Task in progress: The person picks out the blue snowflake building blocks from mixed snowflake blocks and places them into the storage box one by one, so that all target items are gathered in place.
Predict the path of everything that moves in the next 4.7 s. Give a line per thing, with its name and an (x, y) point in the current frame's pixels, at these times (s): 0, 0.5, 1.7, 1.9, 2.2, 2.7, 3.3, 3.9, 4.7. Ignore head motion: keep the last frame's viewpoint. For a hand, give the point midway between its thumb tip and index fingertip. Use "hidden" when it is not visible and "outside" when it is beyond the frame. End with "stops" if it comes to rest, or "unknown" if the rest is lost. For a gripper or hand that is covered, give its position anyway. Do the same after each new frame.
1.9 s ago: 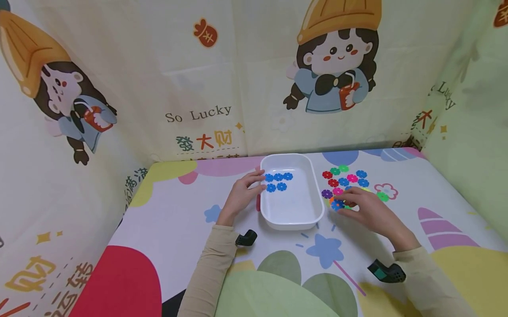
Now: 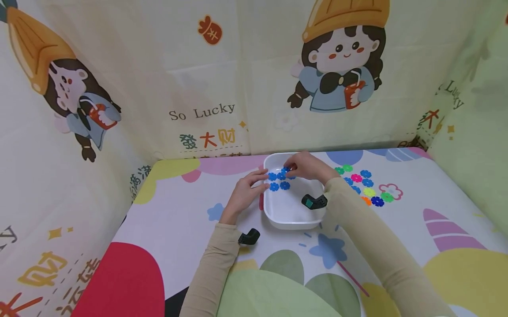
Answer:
blue snowflake block: (286, 171) (291, 178) (296, 183) stops
right hand: (285, 174) (291, 181) (296, 186) (296, 186) (297, 186) (297, 186) (297, 186) (295, 185) (327, 174)

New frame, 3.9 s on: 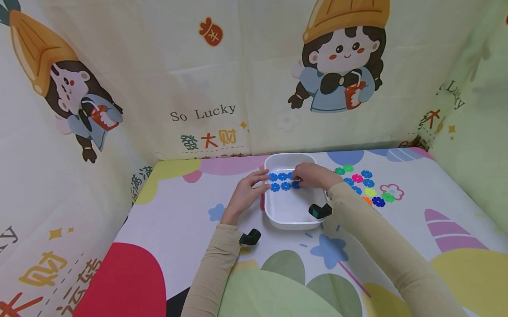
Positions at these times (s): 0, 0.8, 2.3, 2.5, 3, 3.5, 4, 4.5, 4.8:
right hand: (296, 185) (328, 174) (360, 193) stops

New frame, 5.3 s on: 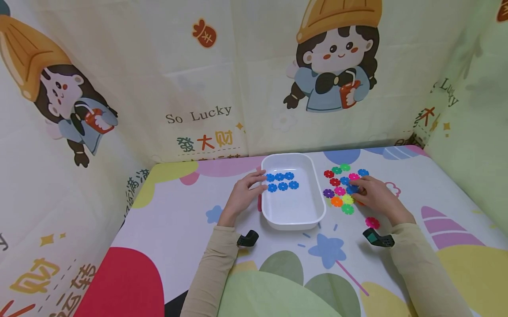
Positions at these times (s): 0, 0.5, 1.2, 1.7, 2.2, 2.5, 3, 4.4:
blue snowflake block: (352, 189) (350, 186) (326, 176) (297, 163) (281, 174) (278, 185) (274, 190) (273, 198)
right hand: (353, 193) (351, 190) (328, 178) (298, 166) (280, 175) (278, 186) (275, 191) (273, 200)

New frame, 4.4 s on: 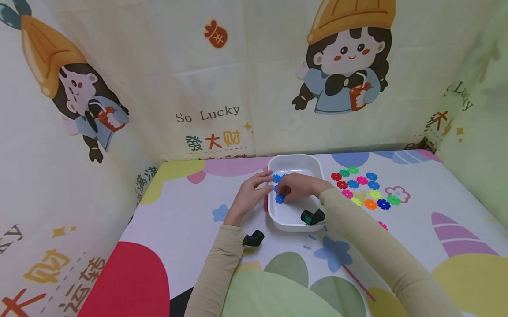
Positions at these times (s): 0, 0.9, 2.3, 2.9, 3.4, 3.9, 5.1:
right hand: (280, 200) (278, 201) (322, 177) (371, 181) (380, 185) (375, 187) (373, 186)

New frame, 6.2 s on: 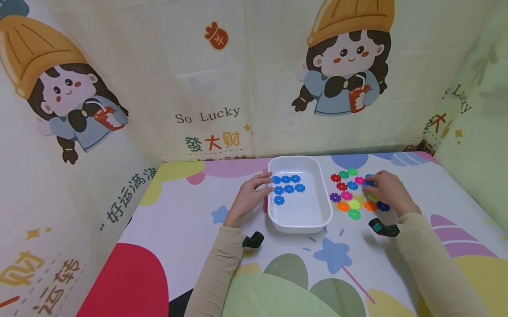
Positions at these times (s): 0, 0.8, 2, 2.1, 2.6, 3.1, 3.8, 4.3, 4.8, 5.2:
blue snowflake block: (368, 183) (349, 171) (297, 169) (295, 171) (293, 180) (290, 188) (292, 194) (291, 197) stops
right hand: (368, 187) (347, 176) (295, 173) (292, 175) (288, 187) (287, 195) (288, 200) stops

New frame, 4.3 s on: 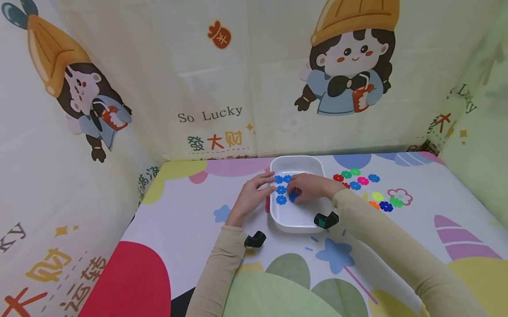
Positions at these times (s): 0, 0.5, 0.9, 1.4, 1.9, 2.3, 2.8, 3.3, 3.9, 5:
right hand: (290, 201) (291, 202) (290, 201) (289, 201) (288, 202) (288, 199) (307, 181) (352, 179) (364, 190) (357, 188)

